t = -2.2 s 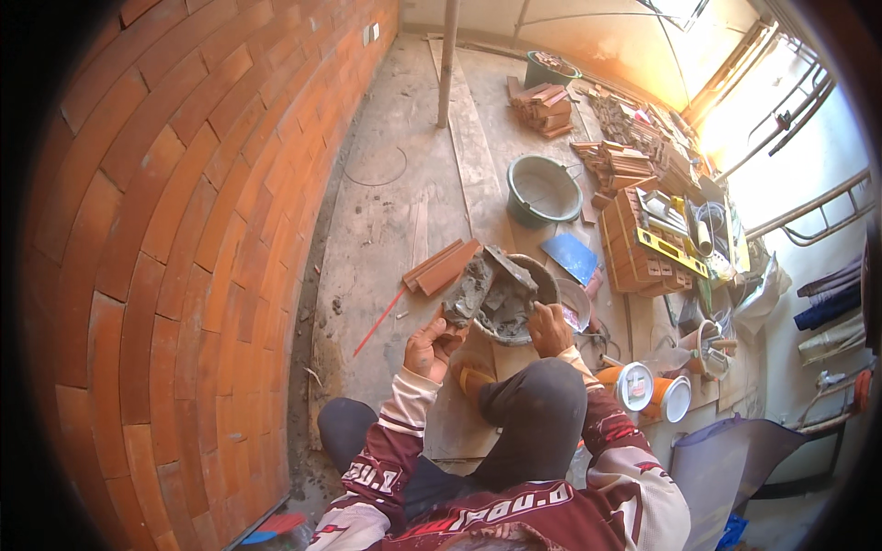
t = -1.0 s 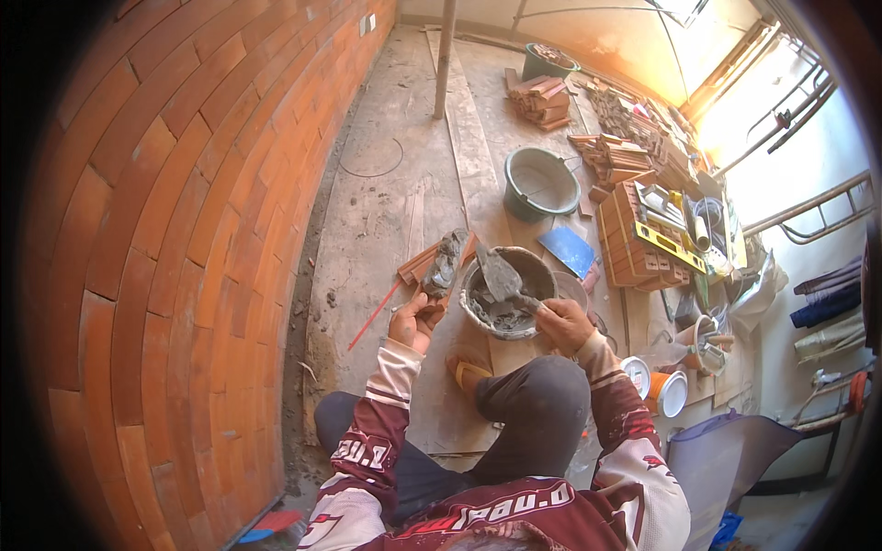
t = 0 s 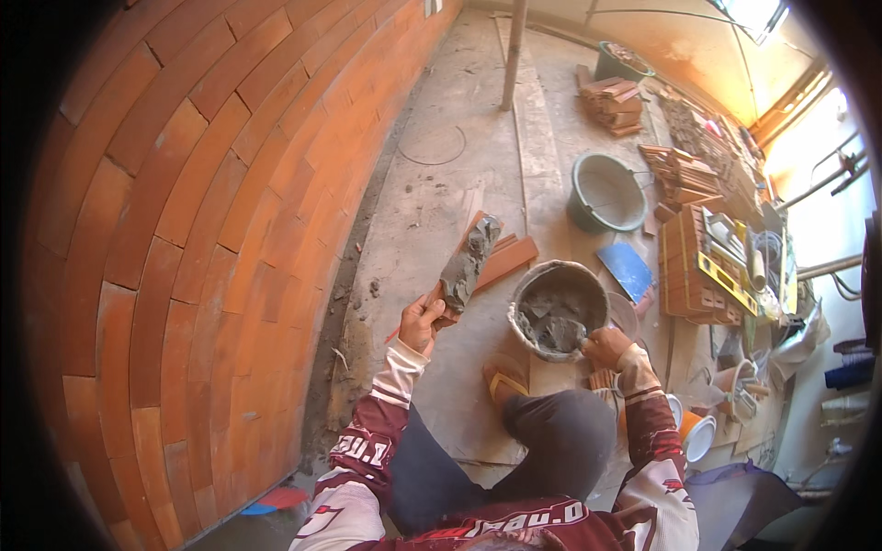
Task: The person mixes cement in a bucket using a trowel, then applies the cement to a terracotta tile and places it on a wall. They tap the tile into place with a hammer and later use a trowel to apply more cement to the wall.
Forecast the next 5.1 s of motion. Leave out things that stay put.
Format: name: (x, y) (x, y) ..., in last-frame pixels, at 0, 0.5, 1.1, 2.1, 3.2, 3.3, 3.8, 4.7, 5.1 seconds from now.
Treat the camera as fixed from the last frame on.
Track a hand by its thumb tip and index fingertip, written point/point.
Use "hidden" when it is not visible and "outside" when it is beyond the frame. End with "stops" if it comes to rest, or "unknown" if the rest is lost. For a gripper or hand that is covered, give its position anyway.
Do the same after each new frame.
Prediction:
pointed trowel with wooden handle: (576, 337) hidden hidden hidden hidden hidden (552, 267) stops
terracotta tile: (466, 266) (454, 246) (433, 242) (290, 239) (240, 244) (240, 242) (234, 249) (238, 239) (237, 241)
left hand: (439, 302)/(446, 286) (385, 292)/(402, 278) (390, 281)/(401, 266) (247, 319)/(254, 313) (209, 295)/(210, 296) (209, 295)/(209, 294) (220, 306)/(218, 299) stops
right hand: (584, 346)/(590, 341) (516, 214)/(485, 192) (480, 199)/(453, 190) (336, 185)/(327, 182) (291, 198)/(291, 201) (288, 195)/(288, 199) (273, 191)/(275, 198) (271, 202)/(287, 190) (268, 208)/(282, 196)

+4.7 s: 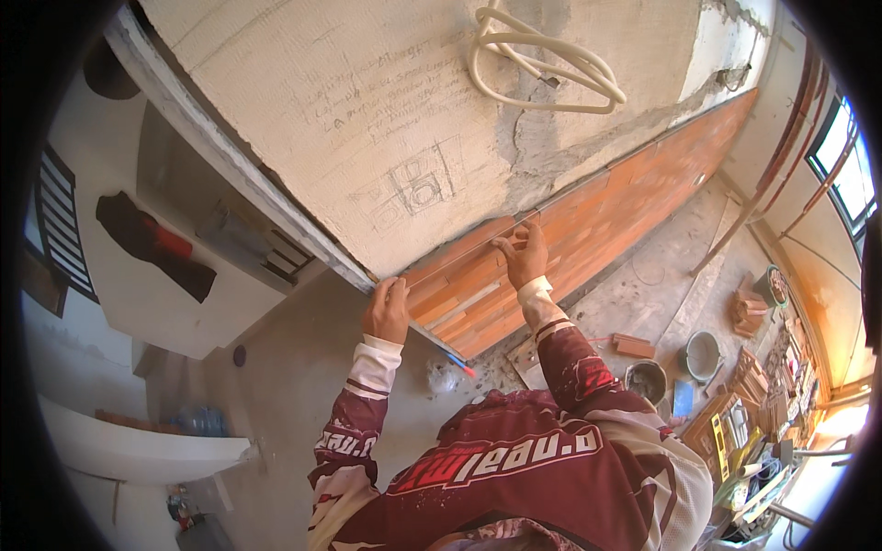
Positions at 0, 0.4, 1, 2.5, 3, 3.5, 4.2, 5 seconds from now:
left hand: (404, 290)/(402, 281) (400, 292)/(400, 284) (392, 294)/(361, 295) (384, 294)/(368, 287) (370, 293)/(355, 286) (433, 422)/(431, 420) (558, 336)/(553, 336) (575, 311)/(570, 311)
right hand: (497, 236)/(513, 232) (492, 241)/(508, 236) (502, 239)/(505, 235) (493, 241)/(494, 240) (517, 316)/(520, 312) (557, 493)/(558, 502) (653, 424)/(646, 428) (615, 476)/(610, 483)

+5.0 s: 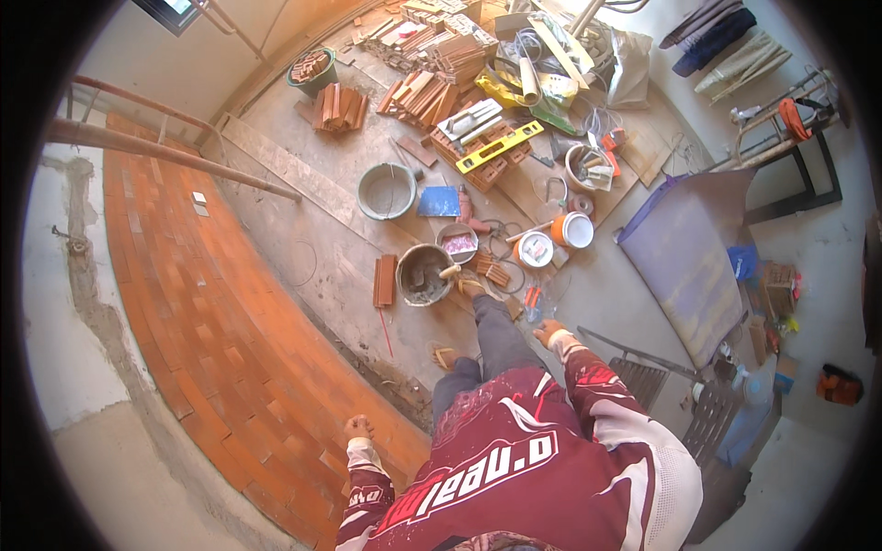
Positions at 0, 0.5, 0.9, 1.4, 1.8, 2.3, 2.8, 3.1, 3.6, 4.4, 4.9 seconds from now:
hammer with white handle: (478, 132) (478, 132) (478, 132) (482, 140) (423, 248) (418, 469) outside outside outside stops
left hand: (363, 416)/(364, 418) (421, 416)/(419, 416) (458, 467)/(459, 469) (497, 450)/(498, 449) (518, 428)/(516, 422) (482, 508)/(476, 506) outside outside stops
right hand: (532, 333)/(539, 328) (470, 208)/(475, 205) (460, 158)/(466, 152) (467, 152)/(463, 149) (466, 219)/(452, 216) (419, 441)/(424, 440) (390, 533)/(389, 528) (399, 546)/(397, 542) outside (414, 544)/(413, 539) (414, 547)/(415, 542)

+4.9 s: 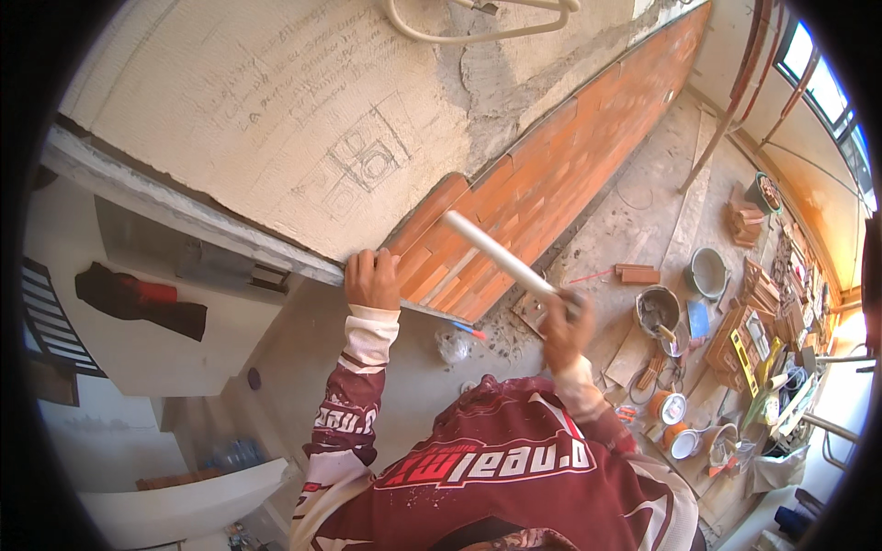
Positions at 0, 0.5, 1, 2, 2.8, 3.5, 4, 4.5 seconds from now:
hammer with white handle: (507, 262) (513, 269) (482, 274) (493, 258) (493, 277) (497, 281) (488, 268) (494, 292)
left hand: (395, 261)/(385, 264) (396, 276)/(383, 250) (394, 274)/(382, 249) (394, 273)/(381, 247) (395, 276)/(382, 247) (373, 290)/(366, 275) (376, 286)/(367, 272) (399, 304)/(374, 283)
right hand: (552, 298)/(561, 299) (552, 298)/(561, 298) (534, 306)/(544, 304) (536, 292)/(546, 293) (535, 306)/(542, 306) (548, 303)/(553, 304) (540, 294)/(547, 295) (544, 312)/(551, 314)

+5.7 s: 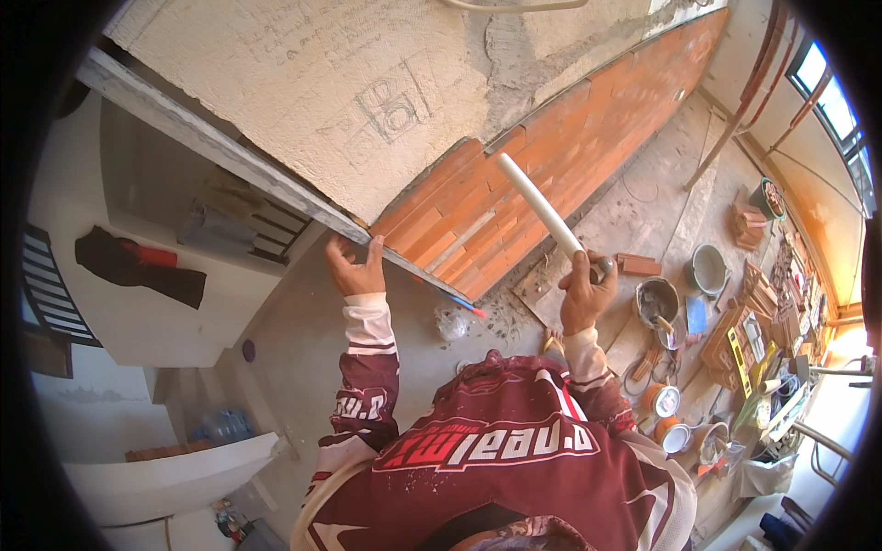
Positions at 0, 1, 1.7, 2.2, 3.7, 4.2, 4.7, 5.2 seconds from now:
hammer with white handle: (546, 214) (469, 258) (490, 272) (475, 291) (470, 323) (487, 305) (554, 189) (535, 185)
left hand: (377, 236)/(348, 235) (382, 230)/(353, 227) (378, 238)/(360, 231) (365, 240)/(357, 242) (335, 238)/(339, 243) (328, 238)/(330, 243) (335, 236)/(338, 239) (336, 238)/(338, 242)
right hand: (579, 251)/(582, 256) (514, 284)/(522, 281) (532, 290)/(540, 289) (519, 302)/(526, 301) (498, 302)/(507, 296) (524, 282)/(530, 277) (604, 219)/(603, 228) (583, 213)/(586, 219)

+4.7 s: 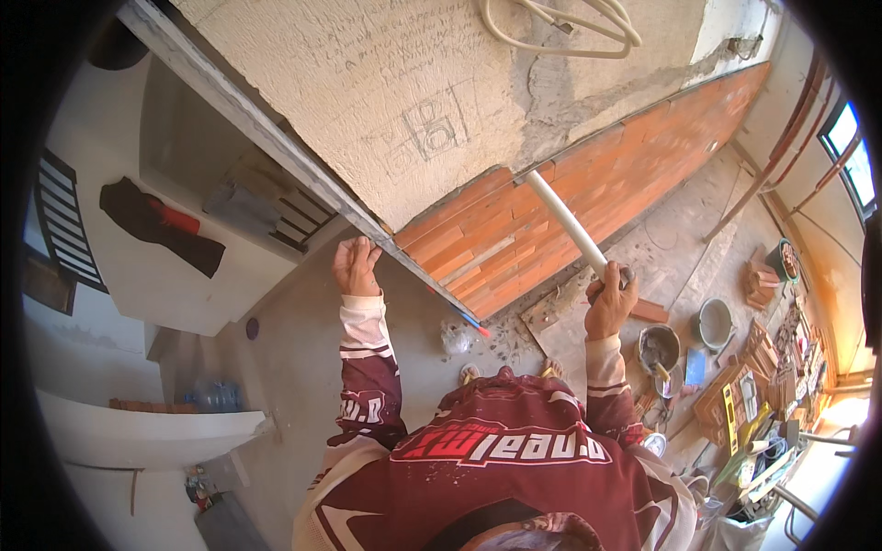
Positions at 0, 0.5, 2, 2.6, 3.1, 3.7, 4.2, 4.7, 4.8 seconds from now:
hammer with white handle: (572, 227) (554, 221) (568, 237) (543, 256) (531, 253) (522, 249) (527, 260) (555, 246) (568, 228)
left hand: (359, 237)/(361, 241) (359, 240)/(361, 244) (366, 242)/(361, 241) (414, 241)/(389, 237) stops
right hand: (614, 263)/(612, 271) (595, 254)/(597, 260) (606, 277)/(605, 285) (580, 286)/(582, 294) (572, 287)/(578, 292) (564, 286)/(570, 291) (563, 288)/(570, 293) (593, 287)/(598, 295) (599, 279)/(606, 283)

